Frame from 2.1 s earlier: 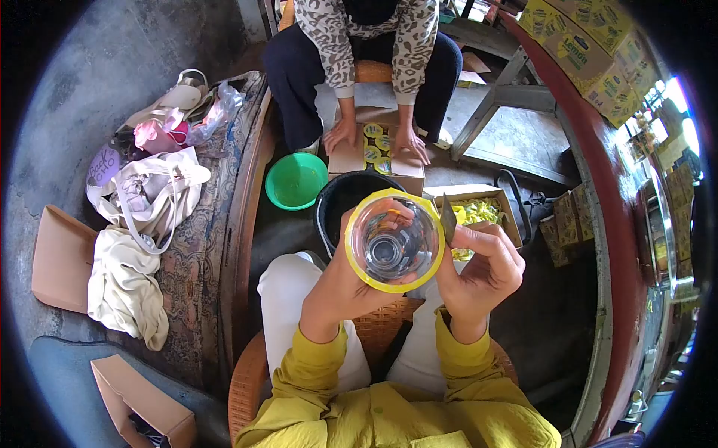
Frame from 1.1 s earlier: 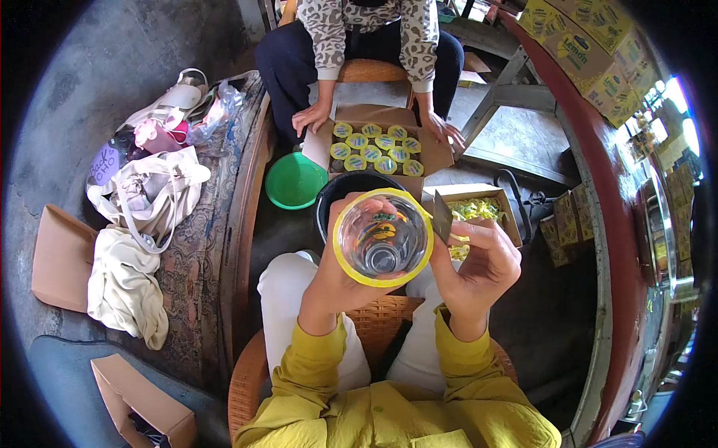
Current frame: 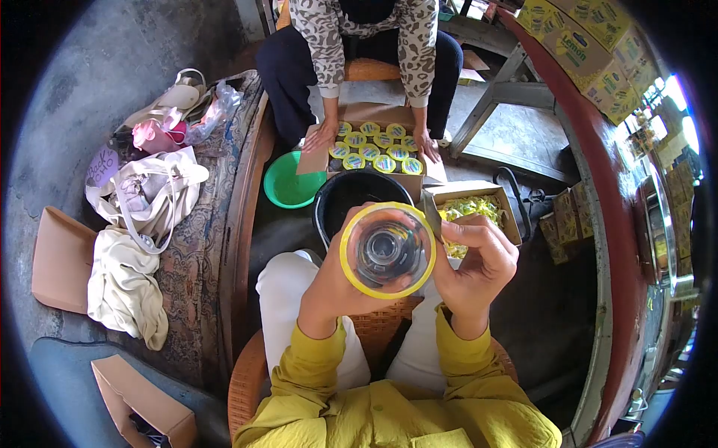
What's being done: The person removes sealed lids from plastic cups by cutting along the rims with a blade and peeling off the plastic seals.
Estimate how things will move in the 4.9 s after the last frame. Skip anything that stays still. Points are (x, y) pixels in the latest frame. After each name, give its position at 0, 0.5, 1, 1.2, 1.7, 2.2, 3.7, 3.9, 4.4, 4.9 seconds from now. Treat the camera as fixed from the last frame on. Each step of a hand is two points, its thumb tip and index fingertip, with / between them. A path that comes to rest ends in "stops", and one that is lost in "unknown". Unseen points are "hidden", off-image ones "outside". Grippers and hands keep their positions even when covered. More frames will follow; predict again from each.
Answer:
clear plastic cup with yellow rim: (387, 249) (388, 250) (373, 232) (370, 236) (380, 251) (383, 266) (370, 228) (372, 229) (372, 229) (380, 236)
flat metal blade: (432, 215) (430, 213) (425, 224) (421, 227) (430, 226) (424, 229) (427, 229) (424, 228) (424, 224) (433, 216)
left hand: (411, 283)/(401, 222) (416, 283)/(389, 215) (408, 267)/(376, 199) (407, 262)/(374, 204) (410, 283)/(396, 222) (406, 301)/(405, 239) (399, 270)/(364, 192) (405, 271)/(364, 190) (398, 261)/(358, 195) (405, 276)/(368, 202)
right hand: (432, 239)/(439, 226) (426, 234)/(439, 223) (422, 238)/(432, 231) (419, 240)/(429, 235) (423, 246)/(437, 237) (421, 250)/(432, 241) (417, 241)/(435, 233) (415, 238)/(431, 233) (411, 237)/(428, 231) (423, 231)/(439, 225)

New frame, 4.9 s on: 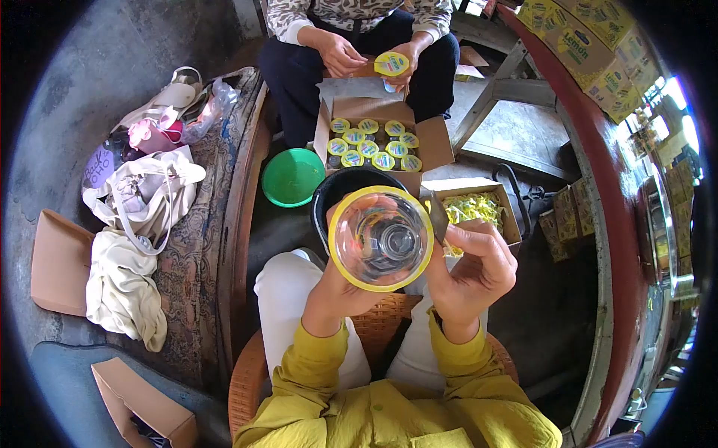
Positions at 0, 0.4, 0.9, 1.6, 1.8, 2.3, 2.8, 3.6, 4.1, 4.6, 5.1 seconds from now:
clear plastic cup with yellow rim: (383, 239) (377, 237) (391, 247) (380, 235) (382, 231) (391, 218) (390, 216) (394, 212) (400, 212) (400, 207) (392, 201)
flat metal blade: (438, 218) (432, 233) (448, 228) (477, 212) (504, 177) (485, 206) (477, 218) (457, 248) (448, 251) (450, 250) hidden
thin strip of yellow seal: hidden hidden (439, 216) (492, 235) (515, 190) hidden hidden hidden hidden hidden hidden
left hand: (408, 279)/(369, 204) (407, 275)/(369, 200) (401, 261)/(386, 209) (378, 272)/(380, 195) (374, 260)/(381, 190) (388, 230)/(385, 184) (388, 229)/(383, 183) (394, 221)/(380, 184) (404, 224)/(387, 186) (408, 223)/(390, 184) (396, 211)/(377, 174)
right hand: (427, 233)/(444, 228) (423, 246)/(437, 240) (432, 245)/(452, 238) (461, 222)/(484, 216) (491, 191)/(505, 184) (480, 226)/(478, 199) (475, 223)/(487, 204) (459, 253)/(468, 242) (453, 255)/(457, 237) (456, 246)/(466, 236) (415, 228)/(408, 193)

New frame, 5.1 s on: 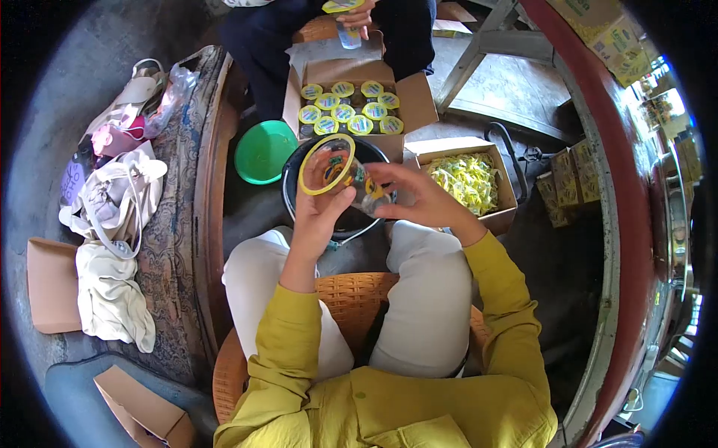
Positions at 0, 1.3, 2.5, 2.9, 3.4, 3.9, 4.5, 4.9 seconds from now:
clear plastic cup with yellow rim: (348, 179) (345, 215) (602, 69) hidden hidden hidden hidden hidden
left hand: (352, 192)/(327, 148) (192, 182)/(199, 178) (204, 152)/(220, 148) (198, 164)/(213, 159) (193, 160)/(209, 155) (198, 156)/(213, 150) (215, 162)/(231, 152) (228, 156)/(242, 146)
right hand: (380, 209)/(369, 166) (357, 212)/(353, 199) (640, 111)/(637, 103) unknown

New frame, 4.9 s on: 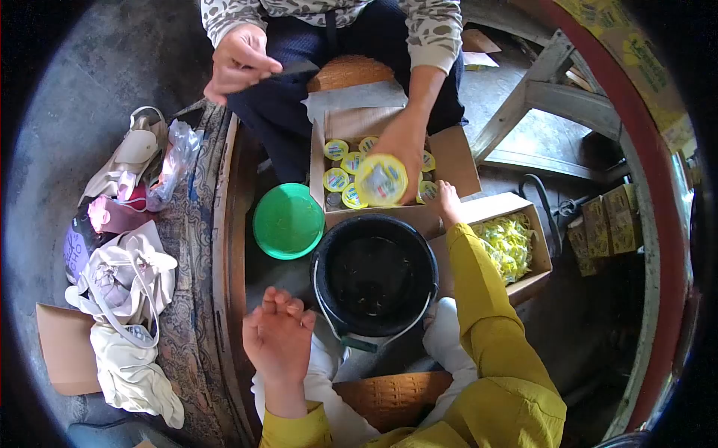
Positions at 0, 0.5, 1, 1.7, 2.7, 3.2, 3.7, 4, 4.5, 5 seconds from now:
flat metal blade: hidden hidden hidden (478, 301) (480, 296) (524, 283) (390, 317) (382, 319) (373, 322) (376, 324)
plastic cup with yellow lemon lid: (426, 193) (431, 181) (458, 287) (352, 312) (357, 309) (348, 317) (356, 306) (363, 311) stops
left hand: (255, 310)/(270, 294) (263, 312)/(275, 290) (405, 357)/(369, 301) (368, 318)/(357, 291) (379, 314)/(363, 286) (375, 330)/(352, 295) (370, 329)/(360, 282) (380, 338)/(377, 284) (383, 344)/(381, 294) (383, 342)/(381, 292)
right hand: (424, 198)/(438, 184) (424, 188)/(440, 172) (461, 310)/(468, 251) (491, 300)/(497, 300) (487, 309)/(483, 302) (522, 305)/(516, 288) (411, 330)/(410, 312) (412, 335)/(398, 324) (409, 339)/(385, 334) (412, 341)/(389, 334)

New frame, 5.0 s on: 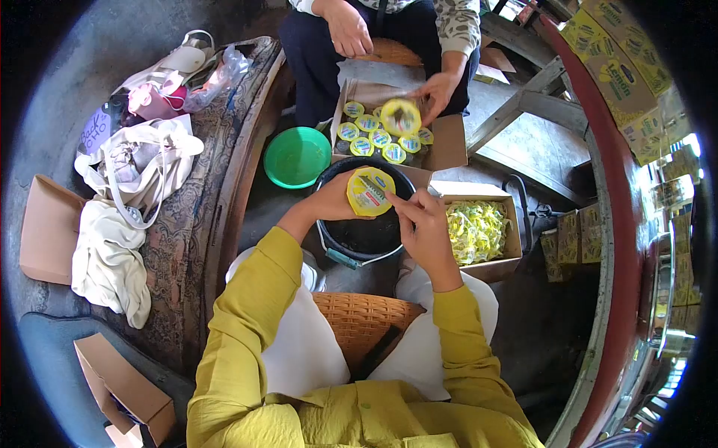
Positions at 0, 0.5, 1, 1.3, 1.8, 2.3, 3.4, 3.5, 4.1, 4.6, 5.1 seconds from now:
flat metal blade: (379, 189) (376, 193) (383, 193) (405, 177) (394, 180) (386, 180) (386, 186) (386, 184) (380, 183) (376, 190) (383, 205)
plastic cup with yellow lemon lid: (370, 193) (369, 193) (358, 181) (360, 171) (375, 181) (379, 182) (378, 181) (378, 181) (378, 183) (368, 179) (364, 183)
left hand: (377, 222)/(383, 180) (373, 220)/(378, 179) (366, 206)/(364, 162) (370, 195)/(361, 153) (388, 200)/(370, 164) (395, 200)/(375, 163) (393, 200)/(375, 163) (393, 198)/(375, 163) (392, 199)/(377, 165) (383, 195)/(366, 161) (376, 200)/(362, 166)
right hand: (403, 215)/(389, 196) (403, 220)/(386, 201) (416, 216)/(399, 201) (434, 208)/(420, 191) (410, 205)/(404, 186) (404, 207)/(396, 188) (402, 206)/(393, 191) (402, 206)/(393, 191) (394, 208)/(387, 190) (395, 214)/(385, 201) (402, 222)/(391, 210)

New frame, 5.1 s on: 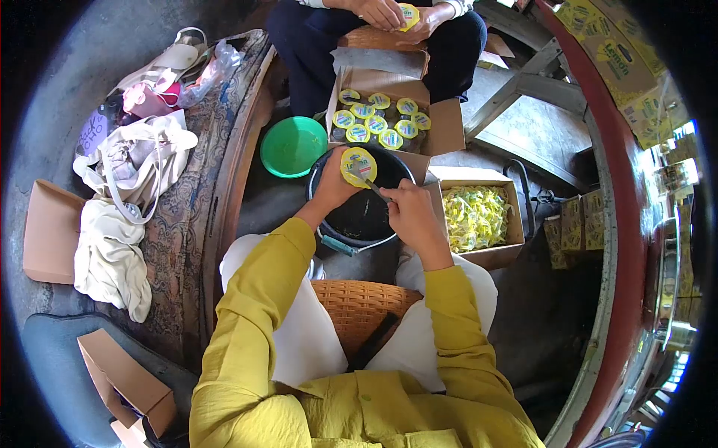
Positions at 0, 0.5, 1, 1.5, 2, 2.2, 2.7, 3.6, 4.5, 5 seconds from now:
flat metal blade: (375, 189) (408, 179) (413, 178) (411, 178) (406, 180) (405, 180) (408, 173) (418, 158) (464, 129) (448, 111)
plastic cup with yellow lemon lid: (357, 168) (354, 182) (343, 199) (339, 203) (336, 208) (335, 208) (332, 215) (346, 211) (355, 182) (360, 185)
left hand: (369, 185)/(354, 152) (365, 192)/(354, 166) (354, 204)/(362, 185) (354, 205)/(359, 199) (350, 207)/(347, 204) (353, 203)/(350, 199) (346, 217)/(347, 211) (354, 207)/(355, 199) (379, 169)/(361, 160) (381, 187)/(361, 154)
right hand: (394, 206)/(383, 193) (423, 196)/(416, 179) (428, 195)/(422, 176) (426, 194)/(420, 176) (422, 196)/(415, 177) (421, 195)/(415, 176) (424, 189)/(419, 169) (428, 178)/(429, 156) (458, 155)/(454, 135) (440, 138)/(440, 127)

